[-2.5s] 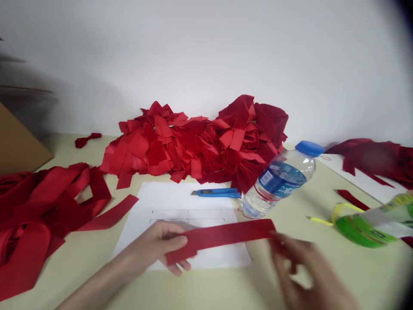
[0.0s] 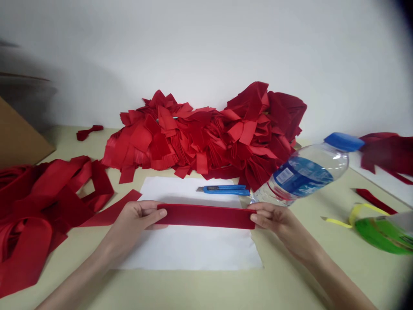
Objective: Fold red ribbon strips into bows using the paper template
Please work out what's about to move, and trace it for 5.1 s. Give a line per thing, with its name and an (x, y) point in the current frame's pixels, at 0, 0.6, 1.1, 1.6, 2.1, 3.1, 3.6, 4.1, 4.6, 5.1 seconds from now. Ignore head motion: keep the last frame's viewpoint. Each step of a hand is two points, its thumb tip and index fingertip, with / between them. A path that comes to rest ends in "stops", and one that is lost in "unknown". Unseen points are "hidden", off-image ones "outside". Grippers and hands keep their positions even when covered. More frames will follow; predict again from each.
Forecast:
red ribbon strip: (205, 216) (212, 217) (210, 219) (212, 220) (201, 238) (210, 235) (217, 233) (202, 236) (200, 237) (198, 235)
left hand: (169, 209)/(164, 218) (173, 216)/(171, 227) (170, 216)/(164, 226) (172, 216)/(162, 228) (190, 239)/(176, 247) (183, 235)/(191, 236) (191, 243)/(201, 239) (190, 244)/(200, 230) (191, 245)/(203, 236) (195, 240)/(204, 248)
right hand: (251, 215)/(247, 211) (252, 206)/(257, 215) (250, 210)/(257, 222) (251, 210)/(257, 218) (206, 249)/(203, 233) (263, 230)/(259, 232) (251, 225)/(247, 226) (207, 227)/(205, 230) (207, 228)/(204, 226) (206, 243)/(203, 249)

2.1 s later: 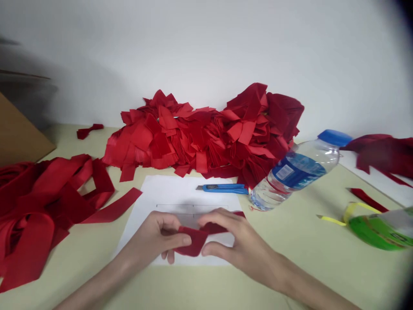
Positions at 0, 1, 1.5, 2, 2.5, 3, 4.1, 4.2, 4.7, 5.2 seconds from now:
red ribbon strip: (201, 234) (210, 231) (217, 229) (202, 233) (200, 233) (198, 232) (209, 231) (208, 231) (202, 232) (192, 225)
left hand: (191, 235)/(177, 243) (184, 231)/(191, 232) (191, 239)/(201, 235) (191, 240)/(200, 227) (191, 241)/(203, 232) (195, 236)/(204, 244) (197, 221)/(197, 232) (198, 222)/(197, 230) (198, 223)/(195, 229) (190, 216)/(186, 218)
right hand: (206, 244)/(203, 229) (261, 226)/(258, 228) (249, 222)/(246, 223) (207, 224)/(205, 227) (206, 225)/(203, 223) (206, 239)/(203, 245) (239, 226)/(234, 229) (240, 226)/(233, 228) (240, 250)/(229, 245) (239, 256)/(228, 251)

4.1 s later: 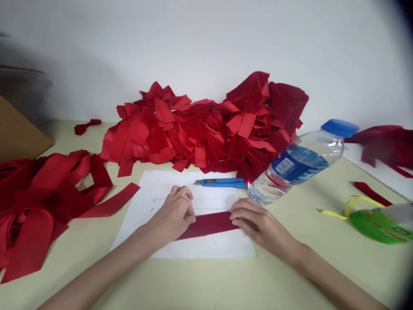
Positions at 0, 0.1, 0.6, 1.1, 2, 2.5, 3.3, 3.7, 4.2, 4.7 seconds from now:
red ribbon strip: (206, 225) (205, 225) (199, 226) (189, 219) (190, 216) (185, 214) (184, 215) (186, 215) (192, 215) (190, 215)
left hand: (194, 215)/(194, 225) (196, 216)/(194, 224) (195, 217)/(192, 222) (187, 210)/(184, 212) (192, 209)/(189, 210) (181, 198)/(183, 202) (162, 239)/(172, 220) (171, 214)/(177, 222) (182, 206)/(188, 213) (183, 208)/(184, 210)
right hand: (237, 220)/(231, 223) (238, 220)/(231, 222) (236, 244)/(226, 239) (235, 249)/(224, 244) (216, 229)/(207, 224) (191, 223)/(187, 227) (191, 223)/(188, 228) (191, 227)/(187, 228) (192, 229)/(187, 227) (194, 229)/(187, 227)

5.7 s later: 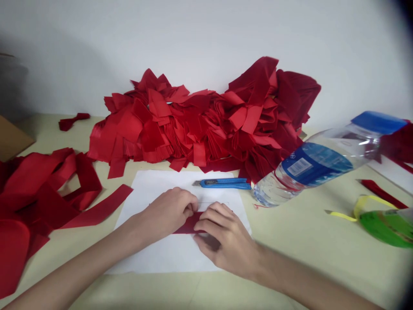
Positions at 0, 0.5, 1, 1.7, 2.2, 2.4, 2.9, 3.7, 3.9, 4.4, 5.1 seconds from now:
red ribbon strip: (191, 223) (191, 223) (193, 222) (193, 222) (194, 219) (198, 210) (194, 224) (191, 225) (190, 226) (189, 227) (182, 224)
left hand: (188, 209)/(193, 218) (185, 211)/(189, 217) (186, 211)/(185, 223) (189, 207)/(193, 215) (192, 204)/(194, 217) (186, 196)/(190, 207) (189, 253)/(194, 243) (179, 229)/(185, 243) (182, 225)/(183, 241) (185, 220)/(182, 226) (185, 219)/(180, 219)
right hand: (199, 232)/(196, 232) (198, 233)/(195, 237) (197, 239)/(196, 240) (199, 212)/(197, 218) (200, 213)/(199, 213) (212, 210)/(213, 205) (207, 249)/(206, 232) (199, 228)/(196, 234) (199, 221)/(193, 227) (196, 221)/(196, 222) (195, 221)/(192, 216)

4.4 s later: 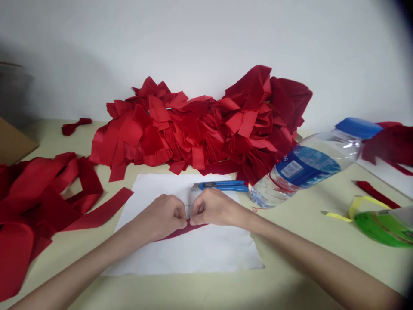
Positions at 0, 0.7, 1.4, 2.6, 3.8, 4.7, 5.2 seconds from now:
left hand: (184, 221)/(181, 227) (184, 221)/(179, 221) (176, 229)/(179, 237) (184, 225)/(181, 230) unknown
right hand: (194, 222)/(195, 224) (193, 223)/(191, 218) (197, 224)/(199, 229) (193, 226)/(195, 225) (198, 228)/(196, 231) (199, 237)/(199, 236) (193, 243)/(194, 234)

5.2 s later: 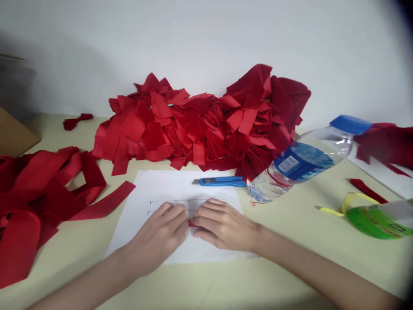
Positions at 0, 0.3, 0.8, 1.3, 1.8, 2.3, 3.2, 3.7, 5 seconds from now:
red ribbon strip: (192, 224) (192, 219) (197, 215) (190, 223) (188, 225) (189, 232) (189, 234) (189, 233) (197, 256)
clear water bottle with blue cap: (301, 161) (301, 161) (301, 161) (301, 161) (301, 161) (301, 161) (301, 161) (301, 161) (305, 183)
thin red thread: hidden hidden hidden hidden (259, 201) (252, 192) (286, 194) (309, 198) (252, 233)
left hand: (180, 223)/(181, 232) (181, 216)/(184, 225) (190, 214)/(192, 221) (194, 206)/(203, 211) (189, 216)/(197, 215) (187, 221)/(192, 232) (190, 226)/(197, 234) (191, 225)/(197, 232) (193, 256)/(214, 259)
right hand: (194, 233)/(195, 225) (192, 219)/(195, 218) (198, 216)/(200, 214) (207, 198)/(201, 202) (201, 216)/(189, 207) (258, 201)/(244, 199) (290, 205)/(288, 213) (332, 212)/(331, 224) (177, 296)/(182, 298)

